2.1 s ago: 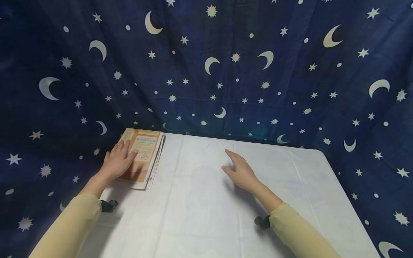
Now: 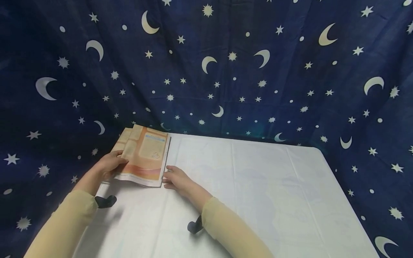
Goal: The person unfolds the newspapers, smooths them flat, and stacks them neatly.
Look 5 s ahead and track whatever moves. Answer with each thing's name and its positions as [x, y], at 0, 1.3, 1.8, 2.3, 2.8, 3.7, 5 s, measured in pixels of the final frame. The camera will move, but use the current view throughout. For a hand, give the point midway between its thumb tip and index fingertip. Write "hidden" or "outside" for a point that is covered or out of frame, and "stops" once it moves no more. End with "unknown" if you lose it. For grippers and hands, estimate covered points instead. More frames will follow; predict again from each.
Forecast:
newspaper with orange back page: [145, 156] [229, 159] [245, 169] [245, 169] [245, 169] [245, 168] [237, 165]
right hand: [165, 171] [249, 165] [267, 175] [269, 175] [268, 176] [271, 174] [231, 159]

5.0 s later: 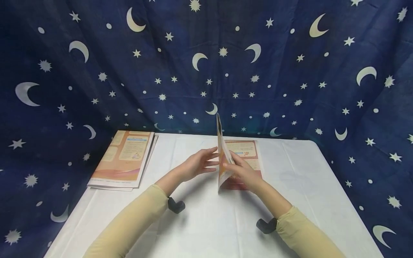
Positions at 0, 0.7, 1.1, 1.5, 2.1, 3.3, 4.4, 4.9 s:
newspaper with orange back page: [231, 163] [219, 165] [219, 165] [219, 165] [220, 166] [221, 165] stops
left hand: [216, 149] [186, 162] [182, 166] [179, 167] [181, 169] [183, 163] [184, 156] [181, 151]
right hand: [226, 157] [206, 165] [227, 166] [247, 175] unknown

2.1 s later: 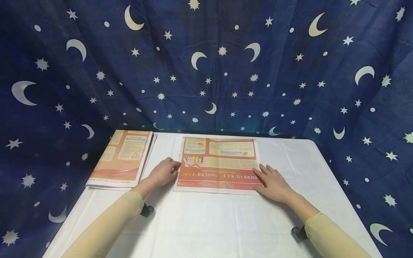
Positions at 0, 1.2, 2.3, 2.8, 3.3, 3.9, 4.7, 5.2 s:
newspaper with orange back page: [219, 165] [220, 165] [221, 165] [222, 163] [223, 161] [226, 159] [230, 166] [232, 177]
left hand: [180, 168] [182, 163] [183, 155] [180, 150] [181, 147] [183, 145] [188, 150] [189, 157]

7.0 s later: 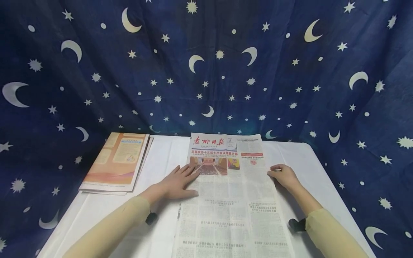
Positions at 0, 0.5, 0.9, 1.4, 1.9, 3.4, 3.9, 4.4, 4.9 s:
right hand: [273, 173] [273, 186] [274, 184] [274, 183] [274, 181] [272, 182] [271, 178] [257, 172] [243, 171]

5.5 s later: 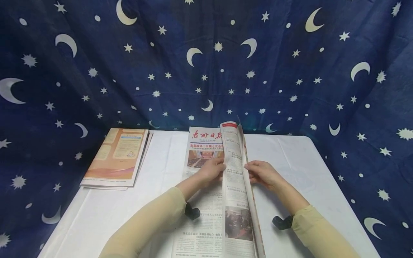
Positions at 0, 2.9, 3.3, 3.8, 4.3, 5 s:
newspaper with orange back page: [226, 186] [235, 187] stops
left hand: [227, 163] [154, 165] [153, 165] [153, 165] [154, 166] [154, 169]
right hand: [246, 168] [334, 182] stops

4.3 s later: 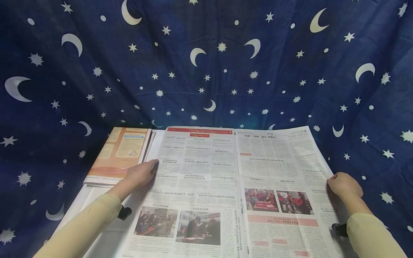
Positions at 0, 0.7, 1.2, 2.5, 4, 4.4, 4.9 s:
newspaper with orange back page: [119, 154] [119, 154] [119, 154] [123, 154] [134, 144] [158, 137] [196, 143]
left hand: [156, 165] [156, 169] [144, 156] [96, 162] unknown
right hand: [336, 185] [338, 182] [296, 156] [148, 172] [152, 166] [174, 153] [213, 156]

